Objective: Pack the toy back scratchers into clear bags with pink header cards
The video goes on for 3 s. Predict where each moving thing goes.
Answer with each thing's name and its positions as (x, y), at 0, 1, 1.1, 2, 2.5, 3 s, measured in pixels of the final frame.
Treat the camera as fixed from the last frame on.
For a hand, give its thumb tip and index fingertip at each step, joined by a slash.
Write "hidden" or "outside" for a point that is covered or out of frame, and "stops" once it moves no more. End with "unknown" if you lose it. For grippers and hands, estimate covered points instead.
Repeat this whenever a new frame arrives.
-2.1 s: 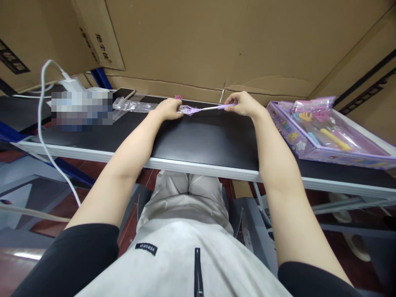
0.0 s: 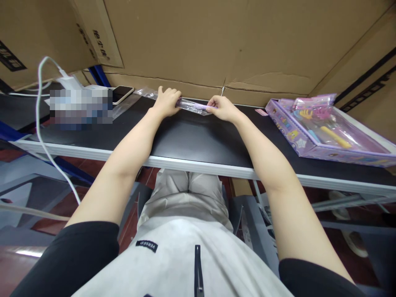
purple toy back scratcher: (186, 103) (185, 103) (185, 102) (182, 107) (193, 110) (193, 111)
clear plastic bag: (174, 101) (175, 101) (175, 101) (181, 106) (193, 110) (193, 111)
left hand: (179, 108)/(183, 99) (178, 104)/(183, 100) (178, 105)/(184, 100) (182, 110)/(190, 107) (191, 112)/(200, 110) (190, 110)/(198, 102)
right hand: (198, 112)/(205, 108) (204, 112)/(209, 109) (204, 113)/(209, 109) (197, 126)/(207, 120) (189, 109)/(201, 116) unknown

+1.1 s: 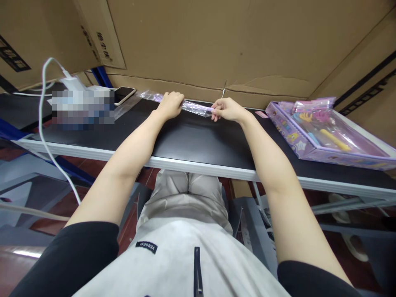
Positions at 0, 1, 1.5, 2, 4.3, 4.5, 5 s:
purple toy back scratcher: (186, 104) (183, 108) (194, 112) (194, 112) (189, 118) stops
clear plastic bag: (176, 102) (182, 107) (194, 112) (194, 112) (191, 118) stops
pink header card: (262, 114) (262, 114) (262, 114) (262, 114) (260, 114) (259, 114) (249, 114)
left hand: (179, 106)/(184, 102) (183, 111)/(191, 108) (192, 114)/(200, 112) (191, 111)/(199, 104) (192, 117)/(190, 119) stops
right hand: (205, 114)/(210, 111) (198, 127)/(207, 122) (190, 111)/(202, 117) unknown

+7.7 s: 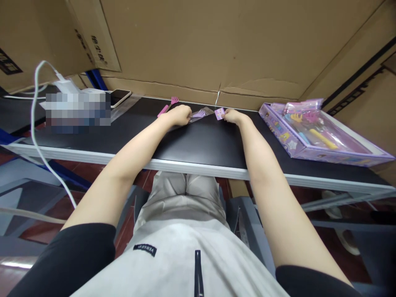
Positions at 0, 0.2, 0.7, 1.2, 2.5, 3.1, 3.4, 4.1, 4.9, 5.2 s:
purple toy back scratcher: hidden (183, 121) (176, 122) (173, 122) (171, 123) stops
clear plastic bag: hidden (185, 120) (178, 123) (175, 123) stops
pink header card: (220, 113) (219, 114) (220, 111) (215, 104) hidden (213, 107) (212, 109) stops
right hand: (223, 118)/(221, 119) (223, 118)/(220, 119) (222, 114)/(221, 116) (216, 108)/(215, 109) unknown

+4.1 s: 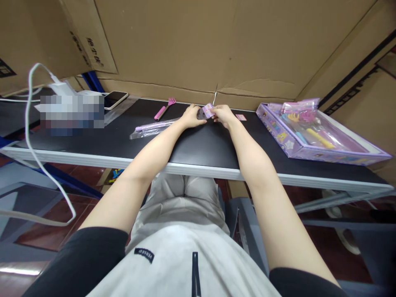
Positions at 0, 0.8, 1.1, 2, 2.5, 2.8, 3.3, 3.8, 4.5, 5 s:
purple toy back scratcher: (167, 123) (168, 121) (168, 121) (167, 121) (168, 120) (169, 120) (168, 120) (169, 119) (199, 117) (200, 114)
clear plastic bag: (168, 125) (169, 124) (169, 124) (169, 122) (170, 122) (170, 122) (169, 122) (170, 121) (201, 116) (202, 113)
pink header card: (208, 111) (207, 110) (207, 110) (205, 109) (206, 111) (205, 112) (204, 112) (204, 110) (225, 104) hidden
left hand: (203, 123)/(201, 112) (205, 121)/(204, 110) (206, 121)/(206, 110) (207, 120)/(206, 108) (208, 121)/(208, 108) (204, 123)/(203, 109) (202, 122)/(202, 109) (201, 120)/(201, 108) (197, 115)/(197, 115) (198, 112)/(195, 115)
right hand: (210, 112)/(210, 111) (207, 112)/(210, 111) (208, 111)/(211, 111) (205, 109)/(207, 109) (207, 111)/(211, 109) (208, 111)/(210, 110) (206, 94)/(205, 107) (208, 110)/(208, 111) (230, 102)/(227, 103) unknown

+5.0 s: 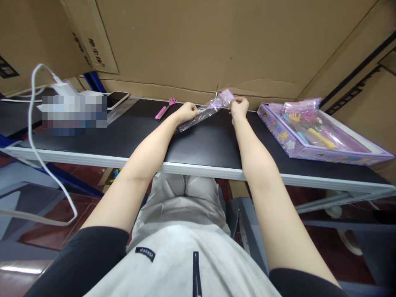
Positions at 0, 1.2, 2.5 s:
purple toy back scratcher: (200, 114) (183, 103) (182, 102)
clear plastic bag: (203, 113) (181, 101) (179, 100)
pink header card: hidden (159, 83) (151, 87)
left hand: (199, 112)/(196, 115) (182, 101)/(182, 97) (173, 91)/(170, 92)

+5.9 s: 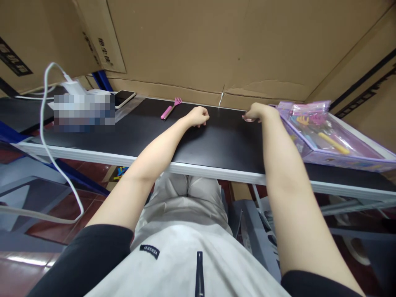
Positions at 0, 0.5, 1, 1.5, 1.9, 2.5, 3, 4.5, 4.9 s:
pink scratcher claw with metal rod: (176, 104) (181, 105) (185, 106) (199, 118) (200, 121) (205, 115) (203, 115) (199, 112) (199, 112)
pink scratcher handle: (166, 112) (171, 112) (176, 111) (188, 117) (187, 114) (176, 112) (176, 111) (171, 109) (170, 108)
left hand: (207, 119)/(208, 121) (183, 107)/(182, 100) (173, 116)/(174, 113) (186, 121)/(189, 118) (182, 118)/(185, 114) (170, 115)/(174, 112) (171, 115)/(175, 111) (165, 111)/(165, 107) (163, 109)/(164, 106)

